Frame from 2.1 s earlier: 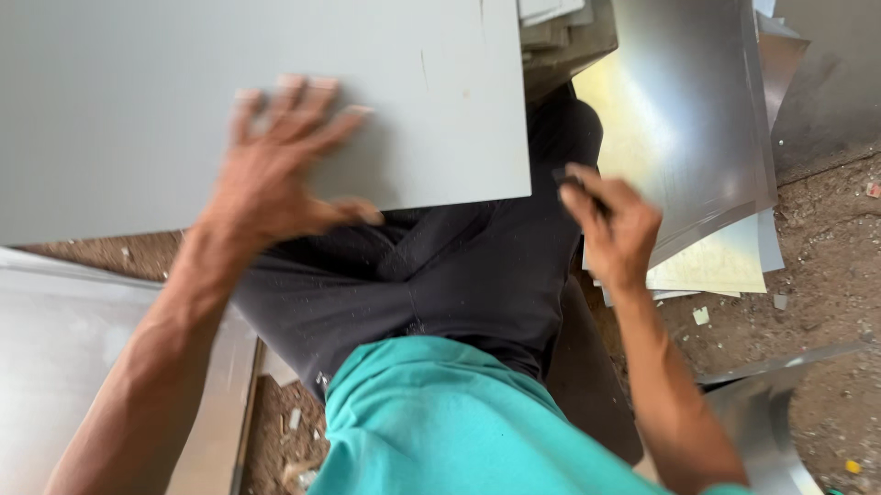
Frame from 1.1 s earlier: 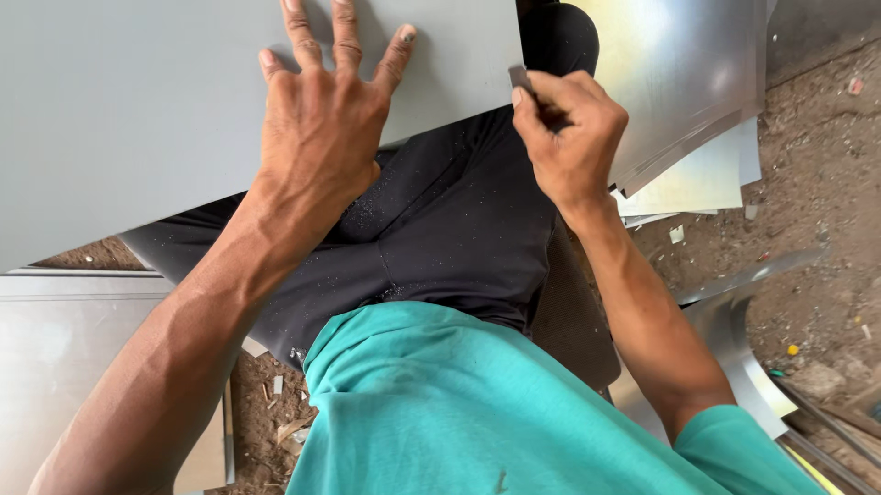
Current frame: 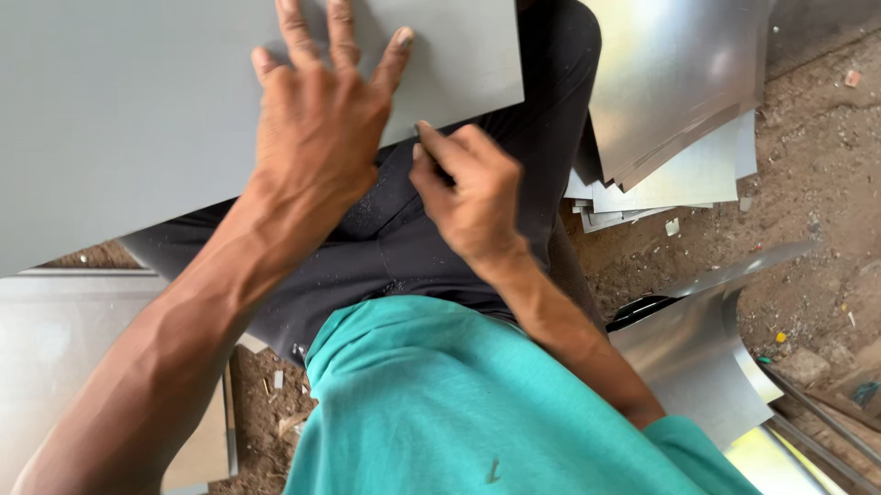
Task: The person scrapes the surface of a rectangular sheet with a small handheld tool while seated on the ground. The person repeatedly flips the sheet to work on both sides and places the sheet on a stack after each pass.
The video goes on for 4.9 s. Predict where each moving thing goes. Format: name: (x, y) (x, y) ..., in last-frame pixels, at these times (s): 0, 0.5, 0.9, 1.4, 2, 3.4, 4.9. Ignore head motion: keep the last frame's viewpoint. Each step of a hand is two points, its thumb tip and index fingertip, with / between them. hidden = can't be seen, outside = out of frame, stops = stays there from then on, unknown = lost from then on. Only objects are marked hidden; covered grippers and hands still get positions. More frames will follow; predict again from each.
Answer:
gray rectangular metal sheet: (207, 76) (138, 69) (146, 70) (114, 64) (117, 103) (176, 102) (103, 139)
small dark scraper tool: (434, 162) outside (448, 220) (517, 61) outside (457, 114) (456, 166)
left hand: (348, 137)/(403, 28) (236, 141)/(328, 80) (234, 150)/(322, 88) (277, 174)/(259, 37) (221, 175)/(249, 99) (270, 152)/(303, 67) (157, 213)/(231, 141)
right hand: (449, 141)/(446, 121) outside (463, 198)/(451, 201) (516, 78)/(516, 43) outside (455, 111)/(457, 89) (455, 177)/(454, 179)

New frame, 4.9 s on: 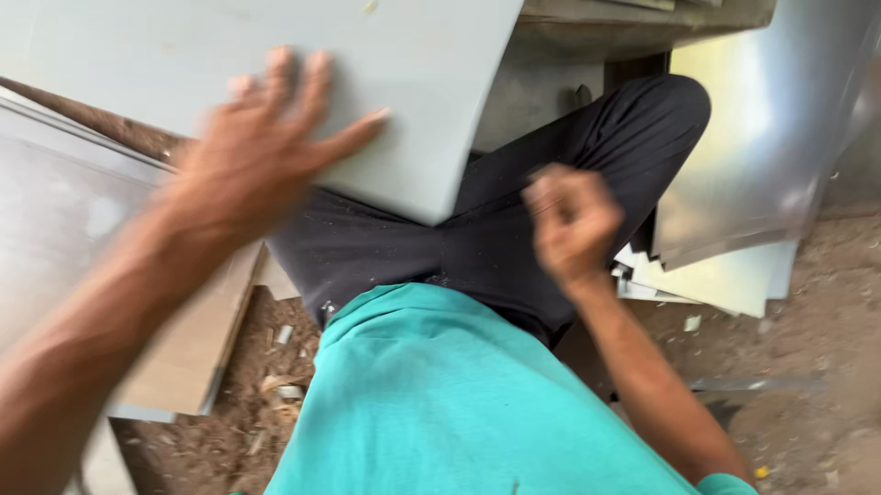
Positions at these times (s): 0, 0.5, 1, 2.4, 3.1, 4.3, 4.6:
gray rectangular metal sheet: (275, 62) (284, 67) (293, 71) (325, 60) (341, 60) (288, 36) (314, 43)
small dark scraper tool: (548, 186) (637, 94) hidden hidden (612, 148) (581, 28) (601, 62)
right hand: (544, 195)/(541, 197) (633, 96)/(647, 67) unknown

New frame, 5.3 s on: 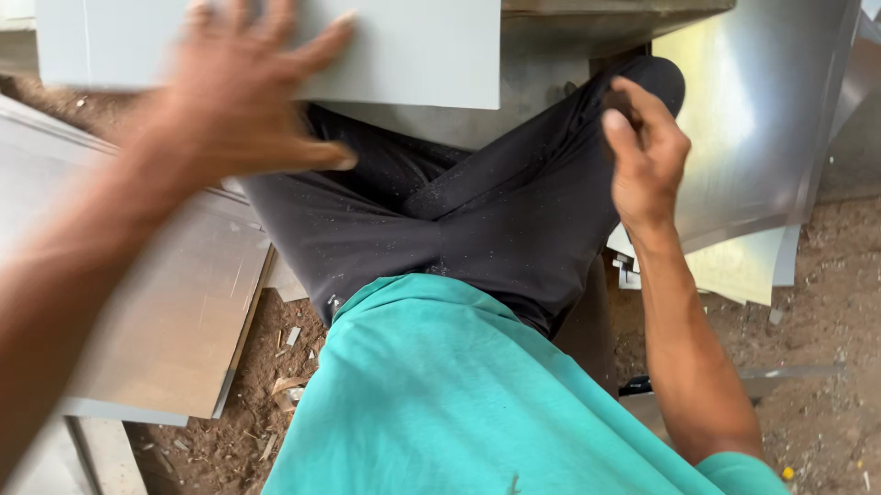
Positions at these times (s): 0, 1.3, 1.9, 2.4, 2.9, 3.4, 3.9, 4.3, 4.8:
gray rectangular metal sheet: (275, 34) (348, 53) (351, 49) (347, 49) (298, 38) (316, 3) (263, 20) outside (88, 264)
small dark scraper tool: (619, 110) (473, 127) (566, 134) (498, 135) (526, 18) (563, 172) (462, 162) (238, 213) (470, 182)
left hand: (291, 106)/(337, 15) (410, 124)/(463, 49) (413, 122)/(464, 49) (418, 114)/(462, 41) (343, 130)/(405, 64) (463, 235)/(468, 198) (239, 144)/(239, 175) (123, 329)/(134, 328) (359, 4)/outside
right hand: (617, 107)/(616, 80) (485, 105)/(495, 105) (566, 131)/(571, 119) (504, 124)/(504, 118) (532, 10)/(522, 5) (572, 148)/(546, 180) (425, 165)/(431, 151) (195, 245)/(208, 230) (449, 176)/(432, 172)

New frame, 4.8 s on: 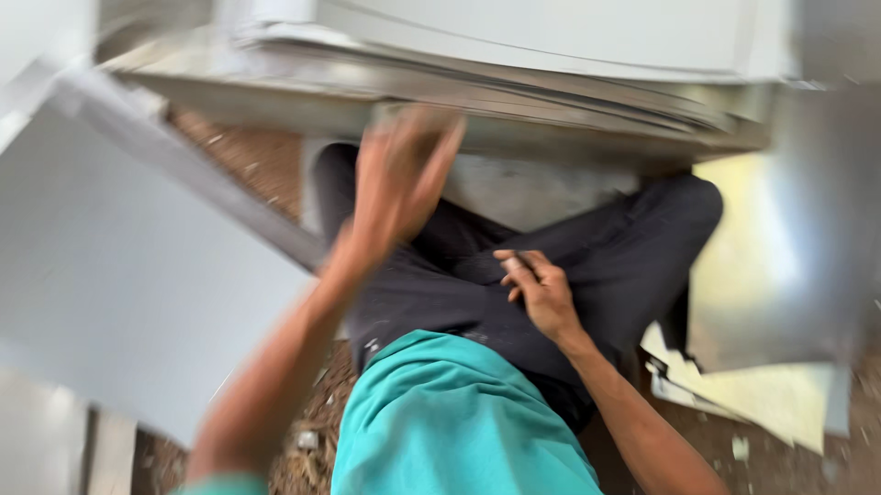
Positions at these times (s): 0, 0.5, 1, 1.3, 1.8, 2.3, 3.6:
gray rectangular metal sheet: (537, 25) (446, 41) (394, 112) (399, 126) (424, 136) (422, 134) (393, 131)
small dark scraper tool: (523, 267) (606, 299) (650, 136) (587, 260) (664, 219) (740, 278) (589, 202)
left hand: (476, 114)/(473, 90) (571, 101)/(567, 22) (474, 224)/(557, 172) (474, 230)/(555, 168) (509, 220)/(582, 154) (508, 216)/(585, 152) (438, 183)/(520, 152)
right hand: (505, 258)/(489, 252) (598, 293)/(598, 282) (661, 140)/(654, 134) (584, 255)/(572, 255) (647, 210)/(653, 204) (743, 253)/(734, 242) (591, 218)/(577, 212)

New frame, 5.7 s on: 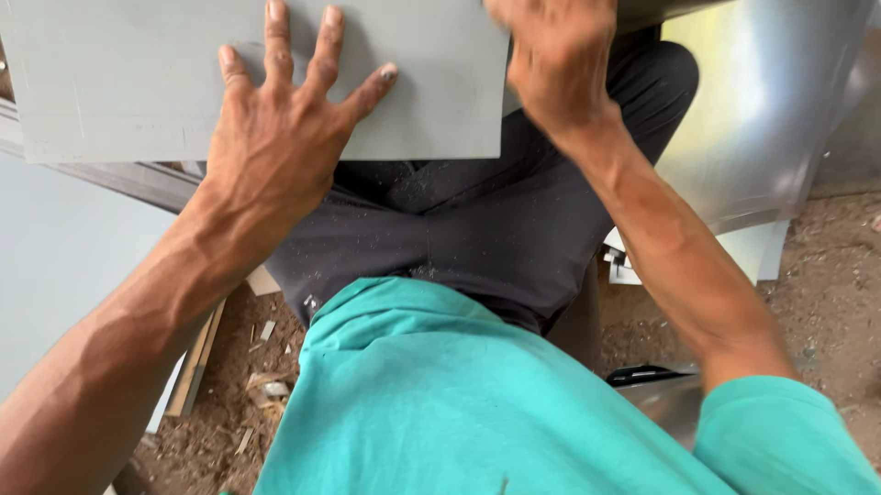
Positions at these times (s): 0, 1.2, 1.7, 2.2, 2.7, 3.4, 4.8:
gray rectangular metal sheet: (262, 55) (312, 48) (314, 53) (282, 40) (228, 22) outside outside
small dark scraper tool: hidden (604, 126) (560, 127) (581, 137) (499, 3) (625, 105) (581, 114)
left hand: (321, 131)/(387, 70) (377, 109)/(448, 30) (382, 113)/(450, 32) (317, 93)/(412, 30) (337, 78)/(388, 13) (409, 73)/outside (438, 83)/(524, 11)

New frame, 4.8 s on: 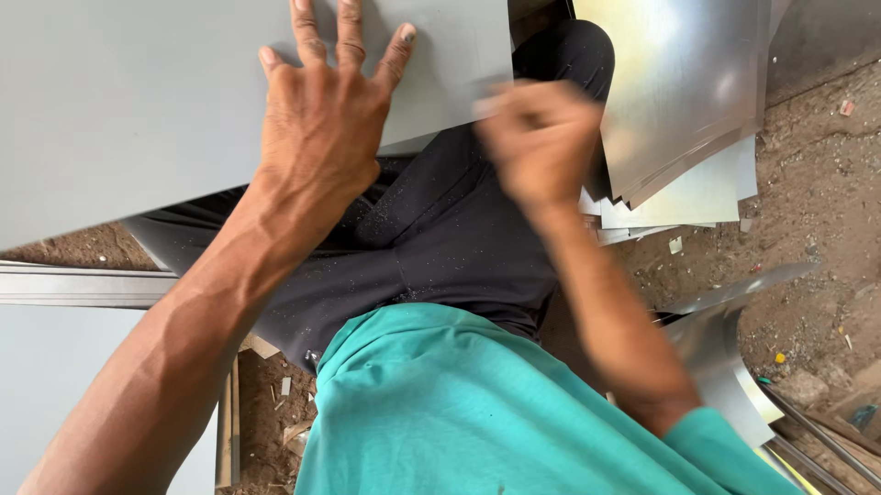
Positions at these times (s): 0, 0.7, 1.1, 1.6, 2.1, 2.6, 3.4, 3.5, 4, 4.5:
gray rectangular metal sheet: (207, 76) (195, 74) (194, 78) (179, 73) (166, 98) (223, 77) (160, 96) (159, 103) (215, 96) (213, 92)
small dark scraper tool: (496, 107) (409, 174) (512, 124) (546, 90) (547, 128) (549, 164) (397, 76) (367, 58) (474, 84) (468, 87)
left hand: (355, 116)/(410, 26) (354, 134)/(404, 24) (349, 119)/(408, 23) (286, 115)/(363, 42) (306, 136)/(354, 49) (144, 159)/(251, 111) (238, 176)/(276, 106) (242, 170)/(274, 100) (287, 140)/(333, 56) (287, 153)/(334, 65)
right hand: (492, 100)/(497, 96) (437, 156)/(440, 144) (498, 119)/(505, 102) (577, 62)/(548, 48) (467, 32)/(444, 44) (551, 160)/(557, 137) unknown

